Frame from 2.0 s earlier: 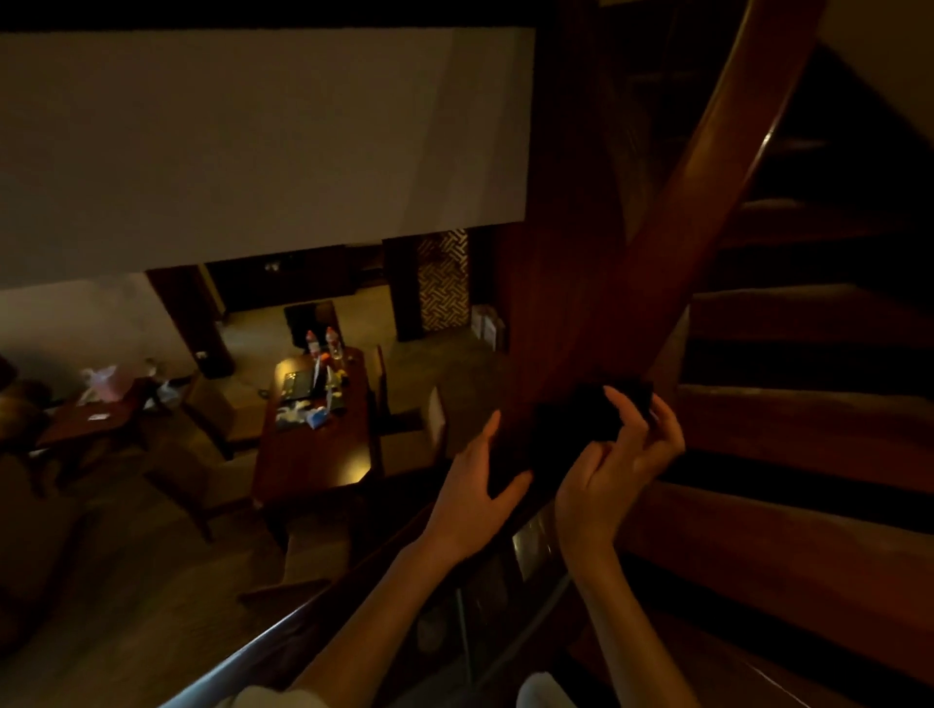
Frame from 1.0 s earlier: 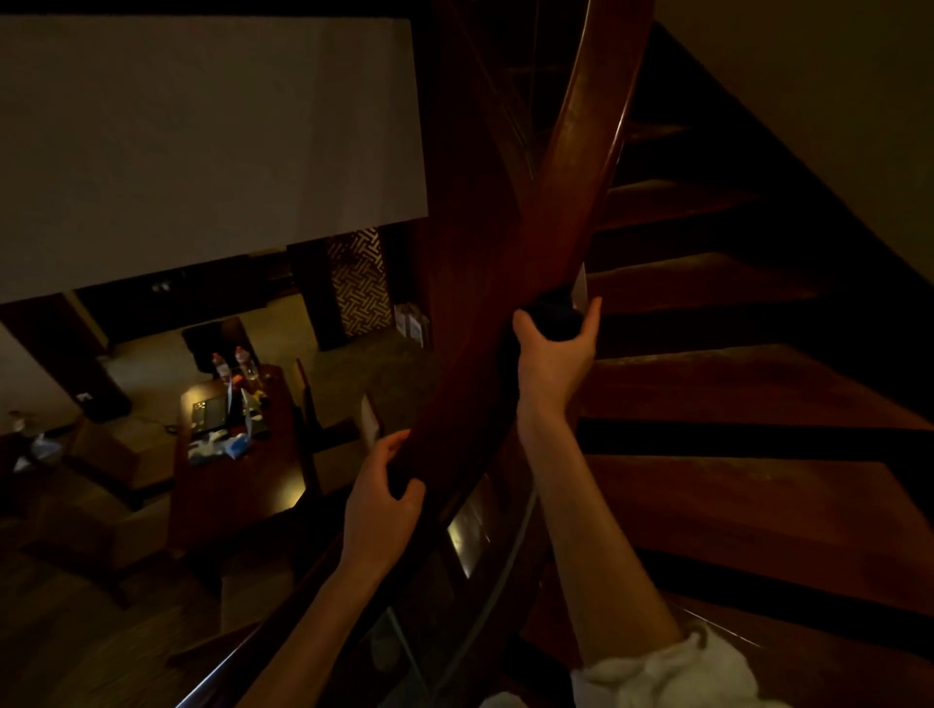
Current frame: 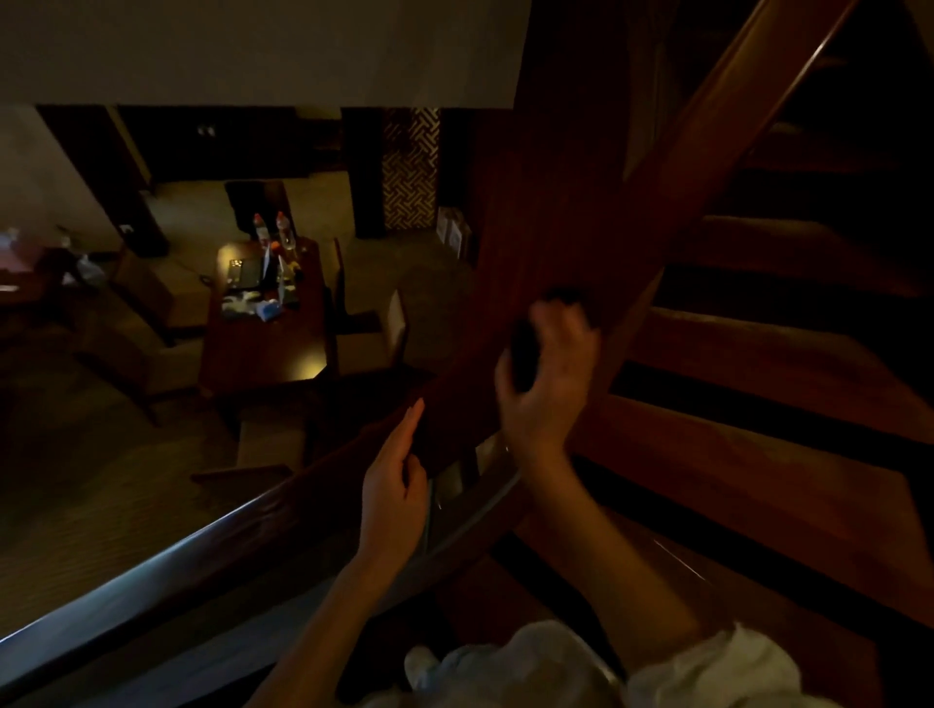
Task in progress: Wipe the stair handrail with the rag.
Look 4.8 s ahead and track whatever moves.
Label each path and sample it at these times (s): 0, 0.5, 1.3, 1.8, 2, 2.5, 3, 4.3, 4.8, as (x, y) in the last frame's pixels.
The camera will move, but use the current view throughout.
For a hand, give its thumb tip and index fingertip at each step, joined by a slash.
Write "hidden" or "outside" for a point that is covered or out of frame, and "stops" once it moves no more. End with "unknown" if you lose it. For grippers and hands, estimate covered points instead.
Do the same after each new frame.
black rag: (537, 339) (428, 413) (402, 379) (330, 430) (391, 395) (335, 481) (322, 479) (266, 478) (235, 494)
left hand: (413, 457)/(416, 403) (359, 484)/(344, 427) (345, 509)/(353, 461) (313, 564)/(328, 536) (332, 564)/(349, 546) (321, 589)/(331, 560) (283, 595)/(280, 567) (200, 613)/(222, 584) (170, 625)/(192, 605)
right hand: (507, 347)/(535, 306) (414, 428)/(422, 375) (371, 387)/(404, 370) (302, 445)/(330, 412) (366, 408)/(386, 364) (342, 516)/(326, 441) (307, 510)/(295, 433) (227, 497)/(256, 470) (204, 513)/(226, 493)

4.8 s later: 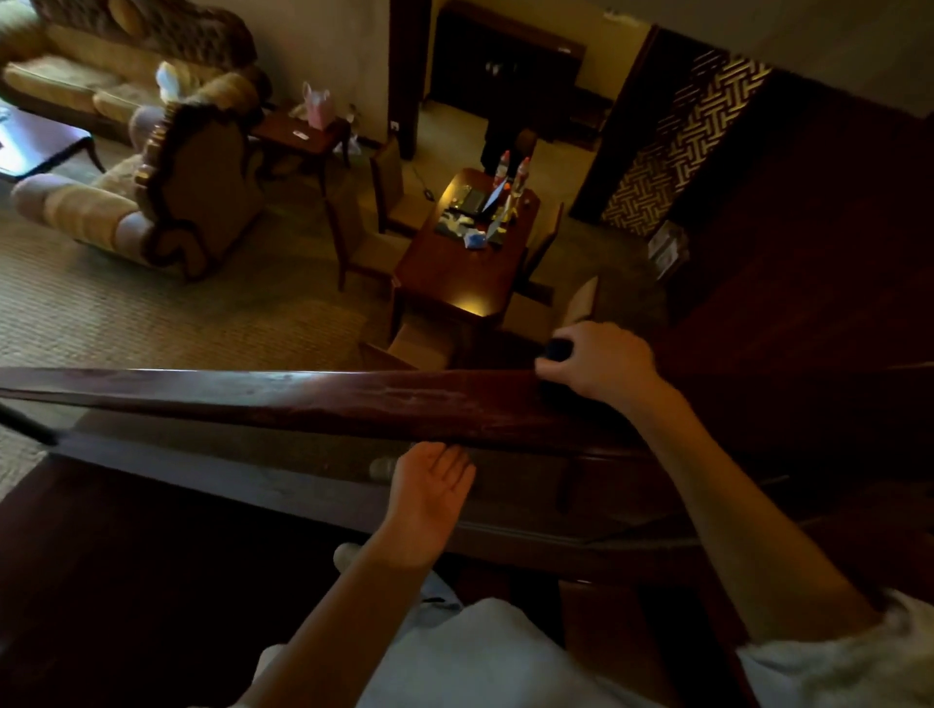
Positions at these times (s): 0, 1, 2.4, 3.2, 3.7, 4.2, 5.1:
black rag: (562, 359) (526, 370) (715, 446) (556, 432) (566, 431) (533, 426) (528, 431)
left hand: (444, 449)/(451, 444) (453, 469)/(422, 419) (663, 481)/(701, 454) (543, 472)/(562, 432) (549, 472)/(567, 436) (510, 472)/(525, 434) (527, 462)/(528, 437)
right hand: (529, 359)/(545, 354) (498, 355)/(519, 352) (877, 391)/(823, 381) (860, 396)/(807, 384) (859, 397)/(806, 386) (594, 390)/(611, 367) (572, 375)/(573, 368)

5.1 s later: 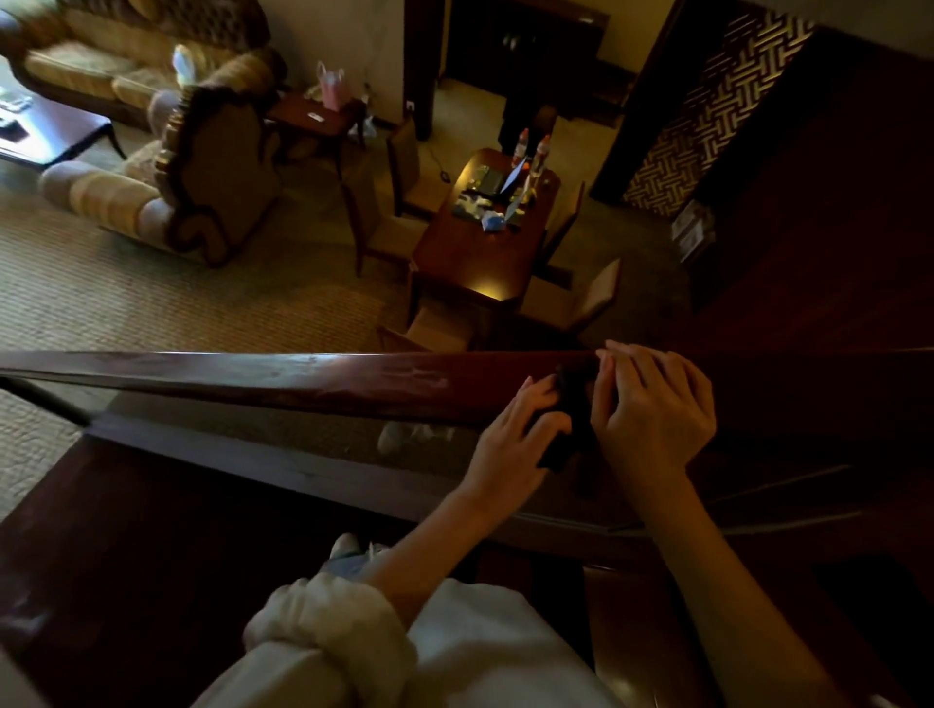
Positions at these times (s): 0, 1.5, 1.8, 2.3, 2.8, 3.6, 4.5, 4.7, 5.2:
black rag: (565, 415) (429, 389) (454, 387) (502, 354) (528, 346) (430, 350) (450, 358) (344, 360) (355, 379)
left hand: (563, 447)/(565, 421) (439, 425)/(433, 365) (469, 389)/(485, 344) (525, 339)/(518, 353) (546, 348)/(541, 352) (449, 355)/(451, 354) (458, 357)/(462, 347) (358, 352)/(362, 344) (355, 397)/(366, 359)
right hand: (615, 356)/(615, 348) (517, 333)/(522, 346) (530, 328)/(532, 347) (538, 322)/(541, 330) (552, 320)/(561, 321) (565, 324)/(569, 322) (563, 321)/(568, 329) (472, 333)/(480, 346) (451, 332)/(460, 357)

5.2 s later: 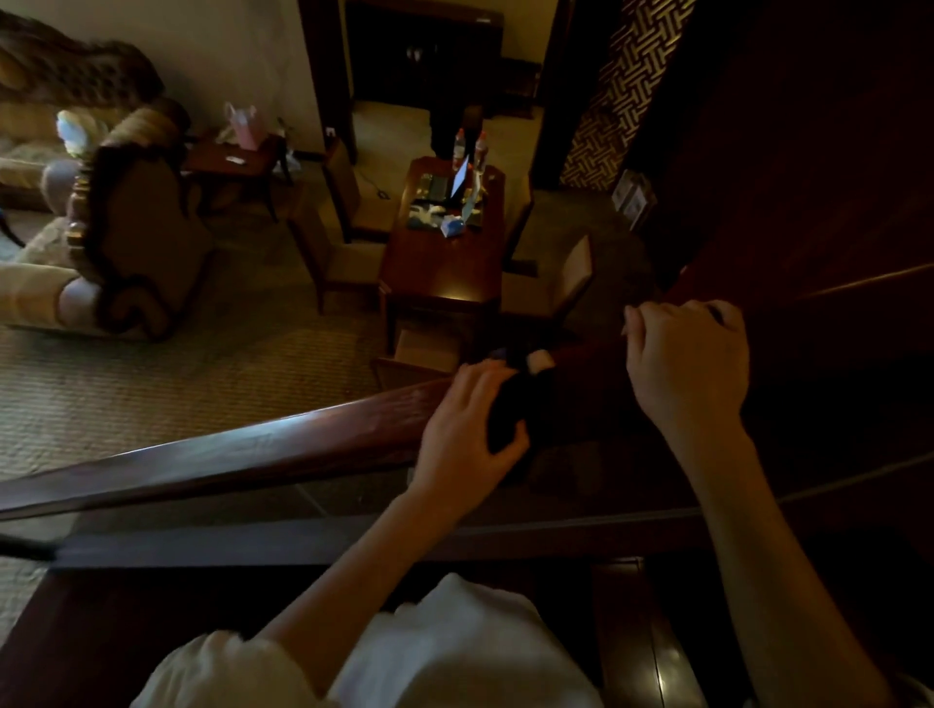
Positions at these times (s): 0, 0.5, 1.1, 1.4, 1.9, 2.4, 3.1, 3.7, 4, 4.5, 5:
black rag: (515, 400) (578, 405) (526, 429) (599, 409) (499, 433) (459, 418) (462, 424) (480, 411) (481, 406) (404, 402) (396, 402)
left hand: (530, 423)/(517, 370) (562, 443)/(567, 379) (530, 450)/(533, 399) (591, 433)/(597, 385) (515, 448)/(500, 401) (490, 435)/(461, 377) (485, 449)/(459, 393) (507, 440)/(481, 376) (504, 394)/(502, 354) (427, 383)/(427, 384) (415, 393)/(425, 382)
right hand: (637, 305)/(642, 336) (642, 301)/(644, 332) (641, 297)/(644, 333) (641, 298)/(647, 332) (647, 298)/(650, 337) (588, 335)/(592, 342) (590, 336)/(593, 343) (547, 344)/(558, 352) (548, 335)/(555, 354) (551, 331)/(558, 353) (557, 334)/(561, 355)

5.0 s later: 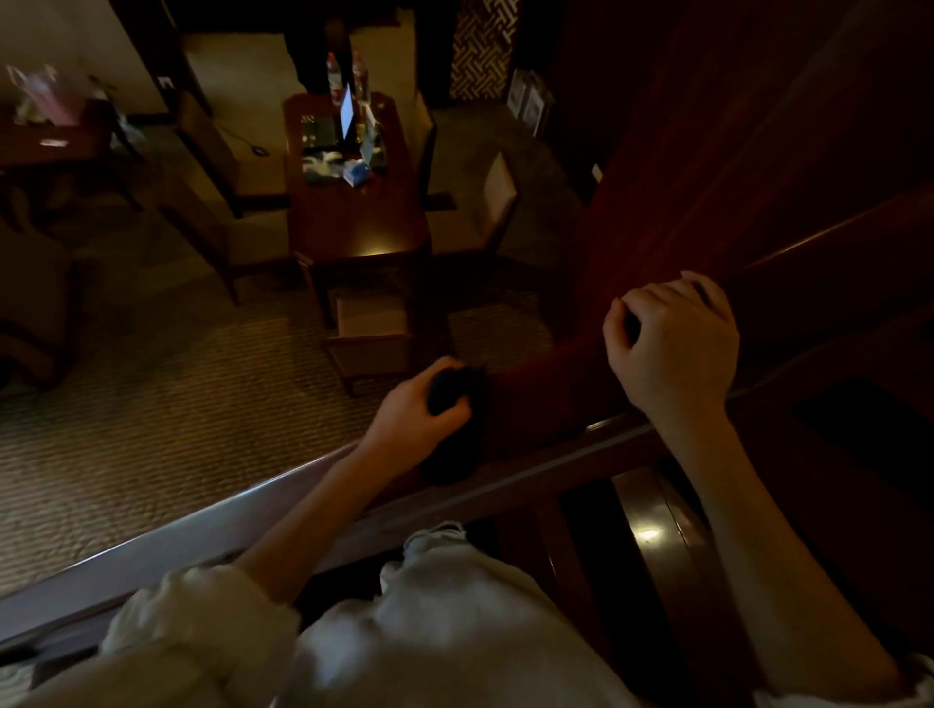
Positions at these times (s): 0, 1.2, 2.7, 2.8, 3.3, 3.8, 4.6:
black rag: (454, 416) (434, 427) (422, 467) (440, 460) (443, 453) (495, 433) (396, 481)
left hand: (474, 401)/(476, 384) (448, 405)/(448, 391) (442, 496)/(420, 437) (472, 488)/(449, 425) (449, 502)/(437, 437) (488, 483)/(488, 417) (419, 507)/(383, 458)

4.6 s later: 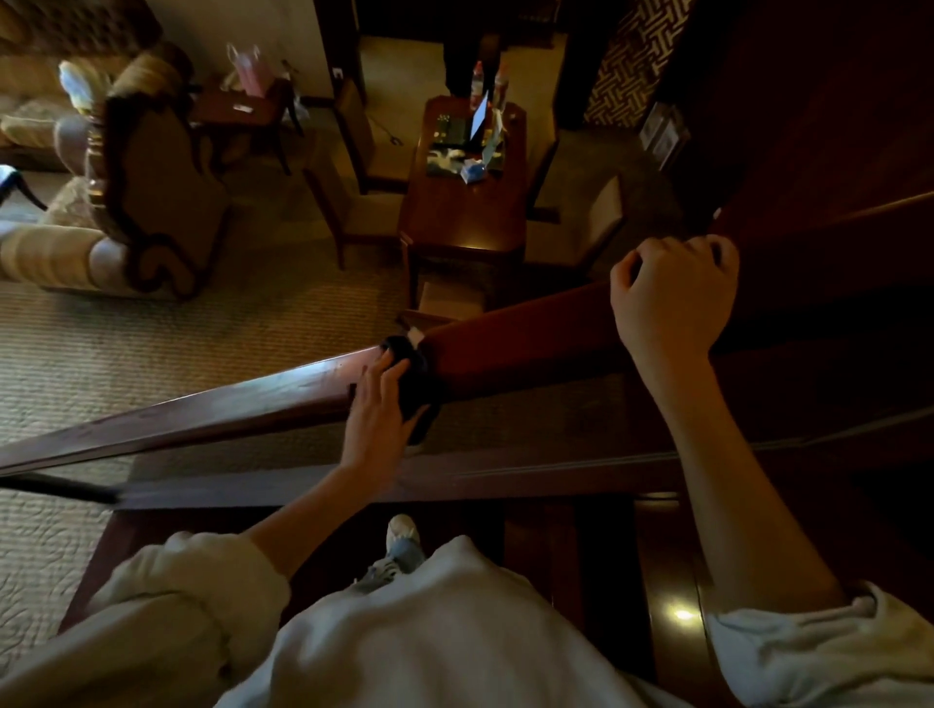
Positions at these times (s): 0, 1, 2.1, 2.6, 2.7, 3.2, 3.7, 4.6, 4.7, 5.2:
black rag: (410, 382) (454, 362) (450, 359) (444, 355) (392, 364) (396, 365) (425, 355) (343, 373) (365, 374) (357, 367)
left hand: (424, 413)/(404, 358) (466, 352)/(465, 315) (454, 298)/(463, 302) (442, 303)/(448, 318) (394, 317)/(402, 332) (391, 319)/(398, 333) (419, 310)/(425, 328) (341, 331)/(349, 346) (366, 326)/(373, 338) (350, 328)/(361, 339)
right hand: (637, 244)/(645, 264) (476, 289)/(490, 319) (475, 285)/(484, 302) stops

